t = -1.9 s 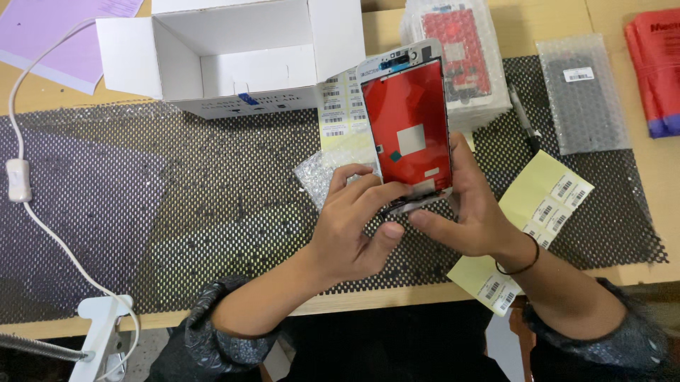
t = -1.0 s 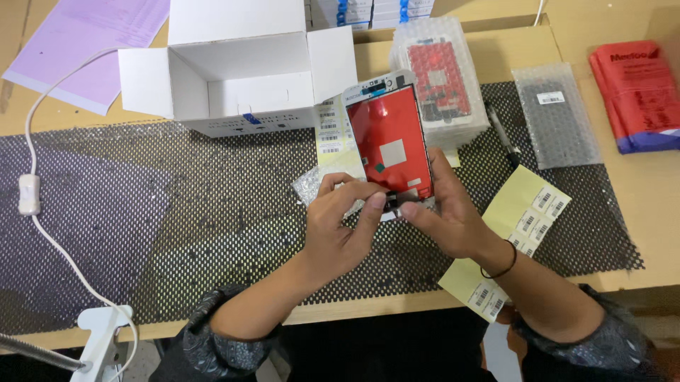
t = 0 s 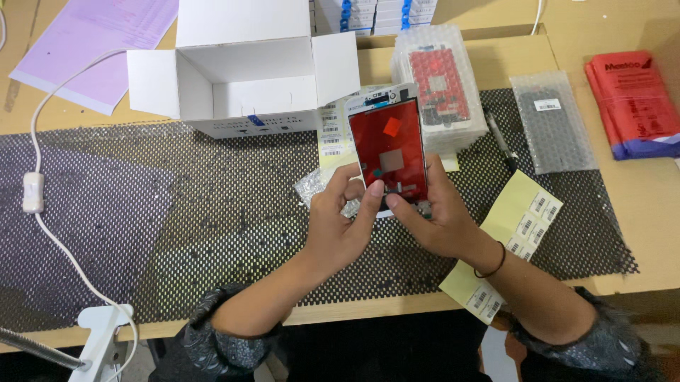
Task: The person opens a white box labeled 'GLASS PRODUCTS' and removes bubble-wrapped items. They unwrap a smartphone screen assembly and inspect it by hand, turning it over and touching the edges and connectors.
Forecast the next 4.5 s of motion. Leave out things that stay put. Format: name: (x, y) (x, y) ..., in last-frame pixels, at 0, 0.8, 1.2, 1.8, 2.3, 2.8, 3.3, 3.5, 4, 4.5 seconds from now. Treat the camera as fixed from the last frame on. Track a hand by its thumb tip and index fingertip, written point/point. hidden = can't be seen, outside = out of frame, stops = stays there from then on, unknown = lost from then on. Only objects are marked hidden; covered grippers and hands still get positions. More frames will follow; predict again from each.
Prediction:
smartphone screen assembly with red backing film: (388, 150) (391, 151) (410, 157) (411, 159) (409, 158) (400, 154) (401, 150) (399, 149) (407, 153) (409, 155)
left hand: (377, 188)/(374, 165) (366, 180)/(386, 157) (385, 209)/(398, 164) (393, 210)/(398, 163) (389, 204)/(390, 154) (387, 198)/(383, 148) (382, 193)/(376, 142) (377, 190)/(373, 140) (401, 213)/(392, 180) (399, 218)/(391, 209)
right hand: (391, 198)/(397, 172) (408, 177)/(439, 110) (402, 182)/(392, 173) (394, 183)/(400, 177) (399, 176)/(400, 181) (398, 179)/(405, 191) (416, 185)/(424, 189) (407, 190)/(414, 191) (409, 182)/(416, 181) (401, 183)/(402, 177)

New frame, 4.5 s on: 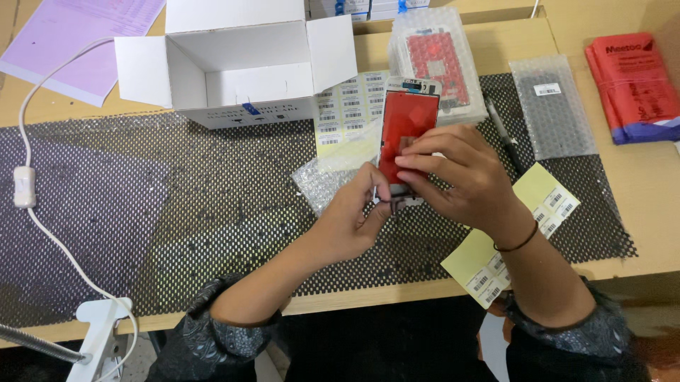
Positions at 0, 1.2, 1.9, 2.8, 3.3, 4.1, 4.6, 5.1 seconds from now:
smartphone screen assembly with red backing film: (407, 140) (400, 138) (384, 130) (382, 130) (397, 136) (415, 152) (416, 151) (386, 189)
left hand: (397, 205)/(390, 196) (394, 198)/(402, 163) (388, 189)/(387, 155) (384, 187)/(382, 156) (399, 191)/(397, 143) (399, 209)/(407, 192) (413, 223)/(387, 157) (381, 171)/(385, 177)
right hand: (399, 169)/(401, 163) (404, 174)/(402, 172) (413, 168)/(417, 177) (429, 167)/(435, 174) (444, 147)/(453, 151) (478, 109)/(456, 120) (441, 133)/(434, 153) (401, 168)/(411, 188)

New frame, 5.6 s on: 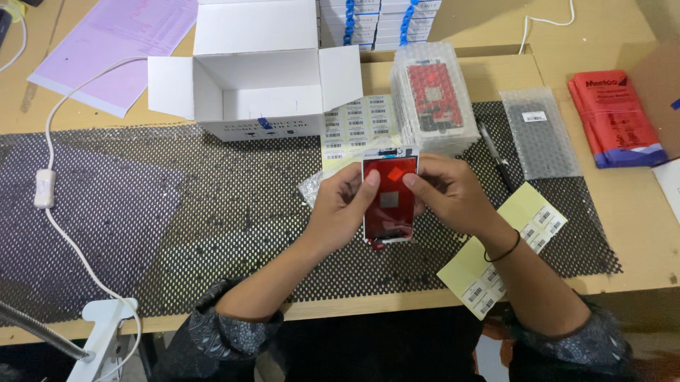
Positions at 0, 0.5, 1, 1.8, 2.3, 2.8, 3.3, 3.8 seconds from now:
smartphone screen assembly with red backing film: (390, 195) (383, 191) (382, 200) (389, 206) (384, 213) (394, 204) (392, 175) (405, 165)
left hand: (378, 173)/(390, 180) (370, 170)/(386, 164) (369, 171)/(376, 191) (383, 182)/(385, 195) (378, 180)/(386, 184) (384, 178)/(396, 181) (385, 173)/(397, 161) (399, 203)/(402, 138)
right hand: (403, 176)/(401, 195) (402, 178)/(399, 191) (406, 167)/(410, 210) (389, 188)/(395, 191) (403, 185)/(393, 198) (407, 174)/(405, 191) (397, 185)/(402, 194) (412, 172)/(403, 164)

